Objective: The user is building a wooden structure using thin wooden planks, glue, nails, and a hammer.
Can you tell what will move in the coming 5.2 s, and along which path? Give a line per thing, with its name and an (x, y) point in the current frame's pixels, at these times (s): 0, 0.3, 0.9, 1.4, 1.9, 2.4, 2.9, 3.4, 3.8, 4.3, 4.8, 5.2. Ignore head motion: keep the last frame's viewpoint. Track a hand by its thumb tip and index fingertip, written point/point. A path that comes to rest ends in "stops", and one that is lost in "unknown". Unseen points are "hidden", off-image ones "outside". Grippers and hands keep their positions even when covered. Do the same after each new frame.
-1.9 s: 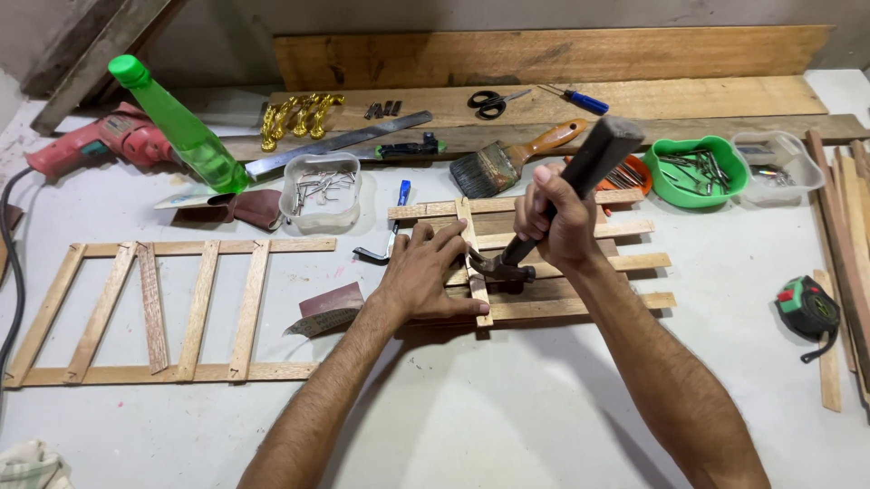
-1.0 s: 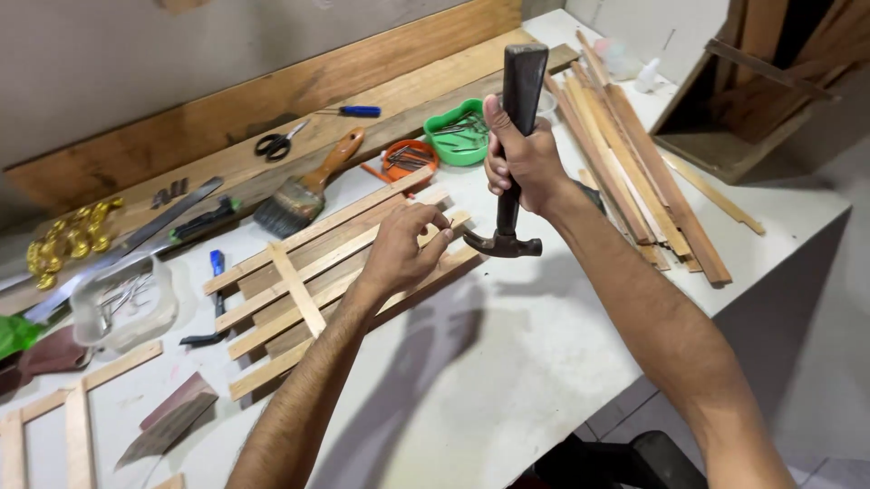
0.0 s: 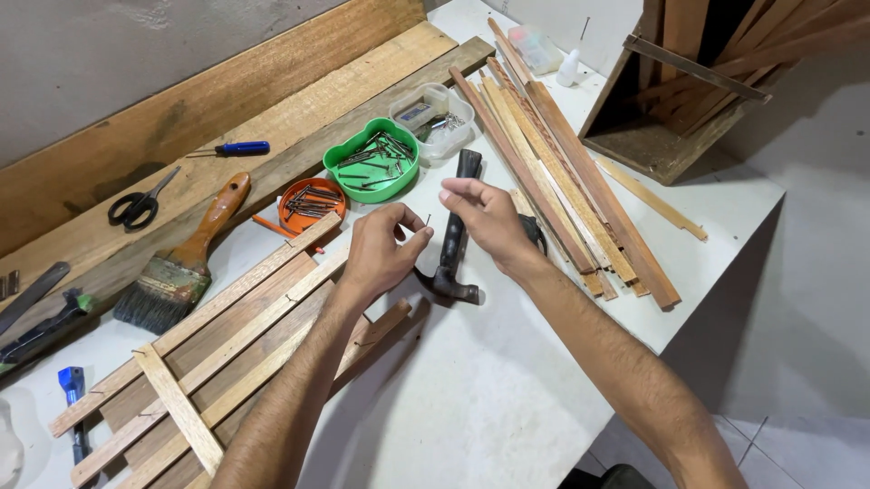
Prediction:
small thin nail: (428, 220) (388, 239) (29, 386) hidden hidden hidden hidden hidden hidden hidden hidden hidden
left hand: (430, 231)/(417, 233) (386, 248)/(371, 247) (21, 407)/(5, 415) outside outside outside (167, 455)/(92, 374) (183, 464)/(121, 376) (182, 463)/(121, 376) (185, 459)/(125, 374) (183, 463)/(127, 373) (168, 453)/(113, 378)
right hand: (445, 195)/(442, 186) (390, 221)/(381, 228) (39, 378)/(61, 370) outside outside outside (171, 446)/(110, 381) (181, 444)/(123, 384) (178, 445)/(124, 384) (178, 444)/(125, 383) (175, 444)/(121, 385) (166, 424)/(136, 368)

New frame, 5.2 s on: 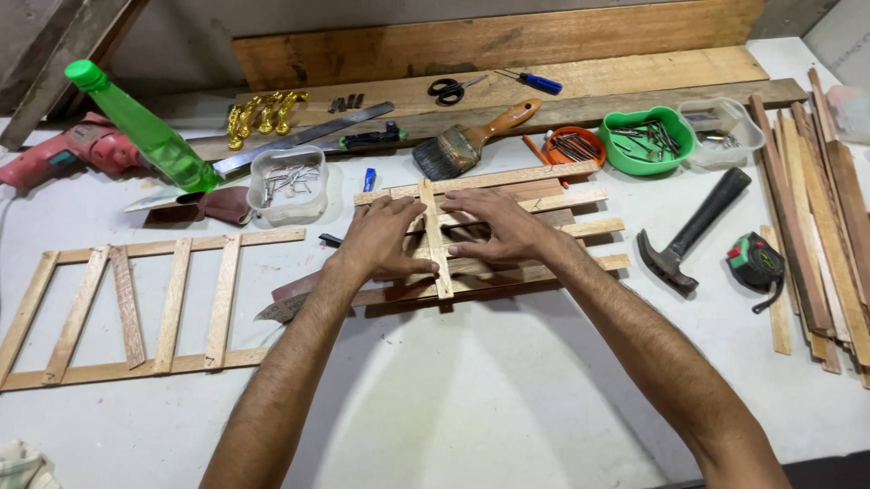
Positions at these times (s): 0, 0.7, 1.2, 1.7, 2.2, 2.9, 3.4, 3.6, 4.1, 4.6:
black-handled claw hammer: (696, 228) (678, 224) (681, 225) (652, 176) (526, 228) (503, 206) (490, 191) (487, 188) (495, 191) (622, 214)
left hand: (435, 275)/(421, 206) (617, 265)/(616, 231) (600, 254)/(603, 218) (467, 224)/(460, 189) (442, 269)/(422, 211) (443, 267)/(420, 210) (443, 268)/(421, 210) (443, 268)/(421, 209) (444, 270)/(420, 211) (456, 254)/(431, 210)
right hand: (454, 254)/(447, 207) (691, 256)/(661, 239) (675, 250)/(658, 236) (611, 187)/(624, 157) (480, 227)/(476, 194) (461, 201)/(457, 176) (450, 186)/(447, 161) (453, 183)/(452, 161) (456, 189)/(454, 165) (573, 203)/(581, 169)

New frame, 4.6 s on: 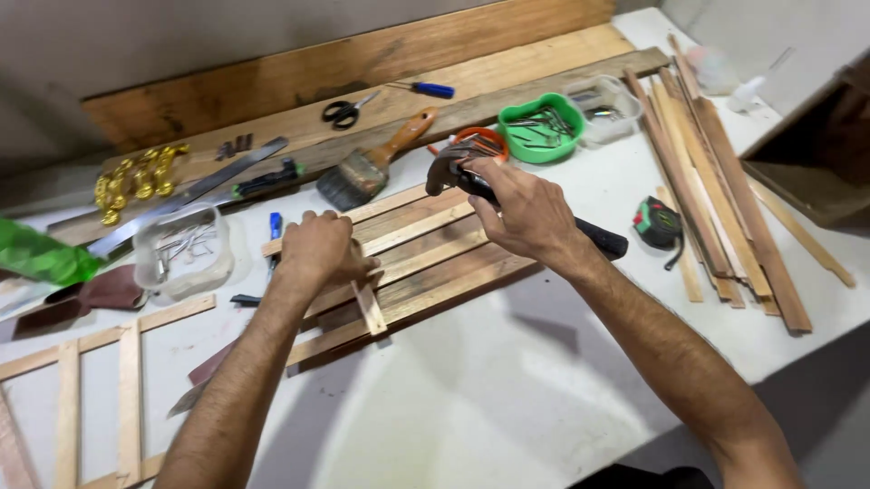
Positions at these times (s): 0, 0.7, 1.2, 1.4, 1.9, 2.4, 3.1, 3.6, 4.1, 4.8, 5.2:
black-handled claw hammer: (523, 204) (637, 268) (652, 268) (629, 267) stops
folded piece of sandpaper: (201, 380) (201, 380) (201, 380) (201, 380) (201, 380) (224, 376) (202, 270) (276, 271) (265, 274) (299, 296) (304, 248)
left hand: (378, 277)/(343, 236) (582, 241)/(566, 211) (575, 236)/(565, 206) (548, 222)/(533, 189) (363, 244)/(338, 211) (245, 379)/(211, 334) (204, 311)/(119, 248) (257, 283)/(238, 272) (246, 276)/(237, 275) (284, 269)/(289, 264) (306, 260)/(305, 270)
right hand: (476, 201)/(474, 167) (607, 232)/(623, 223) (613, 225)/(626, 210) (582, 210)/(593, 188) (406, 229)/(410, 205) (268, 337)/(270, 314) (259, 256)/(264, 268) (305, 230)/(301, 250) (292, 250)/(284, 238) (294, 261)/(282, 256) (323, 229)/(321, 230)

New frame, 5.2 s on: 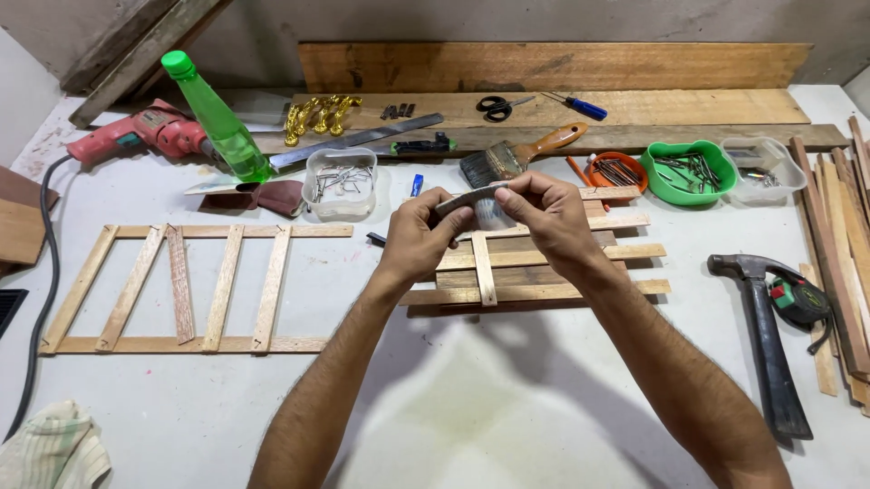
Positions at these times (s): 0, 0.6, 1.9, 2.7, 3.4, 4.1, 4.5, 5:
folded piece of sandpaper: (474, 205) (489, 211) (478, 248) (482, 256) (472, 228) (481, 252) (478, 228) (480, 236)
left hand: (475, 215)/(467, 224) (481, 210)/(482, 218) (459, 267)/(470, 246) (469, 279)/(479, 249) (467, 241)/(465, 228) (494, 296)/(477, 248) (493, 266)/(471, 221) (504, 292)/(472, 229)
right hand: (502, 193)/(496, 194) (517, 189)/(507, 189) (496, 265)/(485, 246) (503, 282)/(489, 257) (505, 245)/(479, 223) (519, 273)/(485, 248) (508, 245)/(479, 222) (505, 257)/(482, 233)

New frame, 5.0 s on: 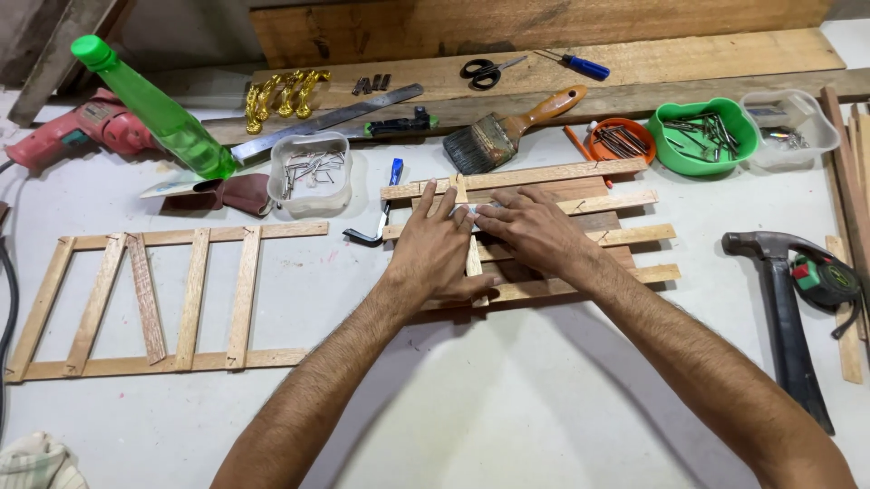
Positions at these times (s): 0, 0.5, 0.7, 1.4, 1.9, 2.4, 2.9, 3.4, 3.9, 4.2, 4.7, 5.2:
folded piece of sandpaper: (472, 217) (476, 229) (469, 203) (475, 221) (498, 196) (493, 172) (490, 182) (458, 213) (433, 231) (400, 238) (303, 256) (282, 263)
left hand: (499, 284)/(461, 213) (502, 302)/(468, 223) (497, 272)/(459, 199) (504, 295)/(460, 230) (477, 203)/(475, 186) (417, 161)/(462, 170) (449, 202)/(445, 197) (410, 224)/(438, 214) (393, 228)/(420, 229) (380, 244)/(399, 246) (265, 272)/(295, 278) (268, 276)/(265, 259)
right hand: (499, 241)/(473, 216) (504, 249)/(478, 224) (504, 222)/(472, 201) (499, 246)/(479, 223) (515, 201)/(501, 161) (537, 156)/(520, 132) (509, 175)/(503, 144) (477, 174)/(442, 201) (444, 203)/(423, 232) (409, 207)/(403, 235) (302, 247)/(308, 258) (313, 254)/(294, 249)

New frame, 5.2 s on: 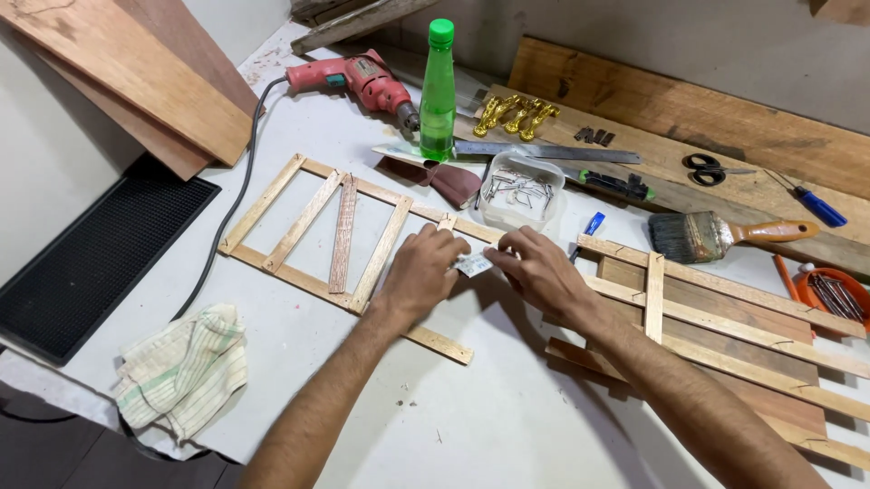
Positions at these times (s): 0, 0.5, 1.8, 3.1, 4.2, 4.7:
left hand: (459, 269)/(464, 253) (451, 302)/(450, 297) (627, 294)/(620, 290) (623, 303)/(639, 278) outside outside
right hand: (499, 267)/(484, 255) (498, 289)/(488, 279) (652, 332)/(662, 296) (684, 337)/(697, 294) outside outside

